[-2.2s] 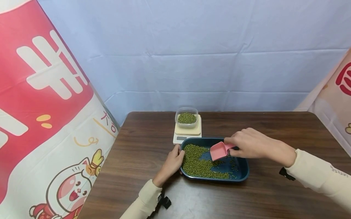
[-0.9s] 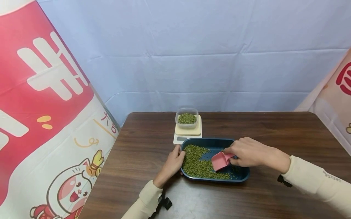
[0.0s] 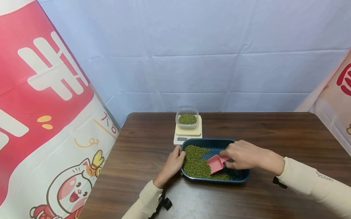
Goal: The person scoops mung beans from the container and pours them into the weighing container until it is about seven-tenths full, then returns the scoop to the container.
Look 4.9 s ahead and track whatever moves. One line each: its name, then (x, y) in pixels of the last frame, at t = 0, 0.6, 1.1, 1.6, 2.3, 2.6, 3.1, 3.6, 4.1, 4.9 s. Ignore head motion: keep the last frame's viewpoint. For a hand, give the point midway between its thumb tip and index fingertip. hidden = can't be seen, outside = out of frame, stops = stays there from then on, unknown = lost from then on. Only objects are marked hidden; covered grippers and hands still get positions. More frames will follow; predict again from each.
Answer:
pink plastic scoop: (217, 163) (212, 165) (209, 164) (205, 164) (200, 164) (198, 164) stops
right hand: (229, 163) (224, 164) (221, 163) (217, 164) (211, 164) stops

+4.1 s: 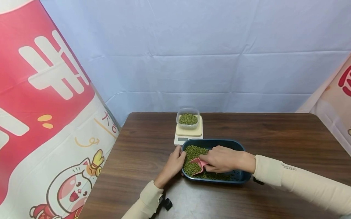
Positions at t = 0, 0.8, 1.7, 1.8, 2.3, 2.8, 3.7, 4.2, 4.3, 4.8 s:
pink plastic scoop: (197, 165) (198, 164) (199, 156) (199, 156) (201, 154) (203, 148) (202, 144) (200, 141) (200, 141) (200, 136)
right hand: (211, 165) (211, 165) (214, 158) (215, 157) (217, 155) (220, 151) (219, 145) (218, 143) (218, 142) (218, 139)

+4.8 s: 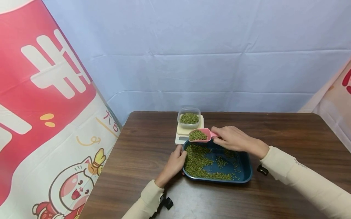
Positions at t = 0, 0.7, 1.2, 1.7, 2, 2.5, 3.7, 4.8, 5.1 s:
pink plastic scoop: (201, 135) (200, 129) (200, 125) (200, 121) (201, 120) (202, 116) (202, 114) stops
right hand: (219, 138) (217, 132) (216, 129) (216, 125) (216, 123) (217, 121) (217, 117) (216, 115) (215, 115)

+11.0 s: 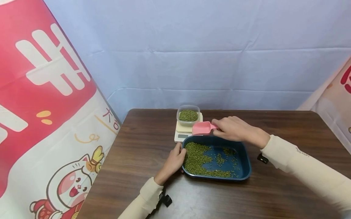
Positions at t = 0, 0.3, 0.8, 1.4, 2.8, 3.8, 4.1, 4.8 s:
pink plastic scoop: hidden (203, 131) (202, 137) (203, 146) (206, 155) stops

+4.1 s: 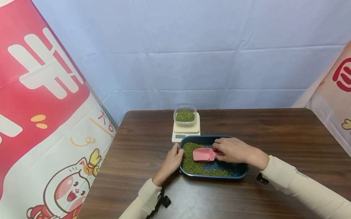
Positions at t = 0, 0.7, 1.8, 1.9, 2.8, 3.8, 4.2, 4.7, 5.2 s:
left hand: (186, 150) (186, 150) (187, 150) (187, 150) (187, 149) (165, 120) (160, 114) (158, 104) (157, 104)
right hand: (219, 155) (223, 151) (236, 140) (237, 140) (238, 140) (269, 124) (277, 117) (281, 110) (278, 109)

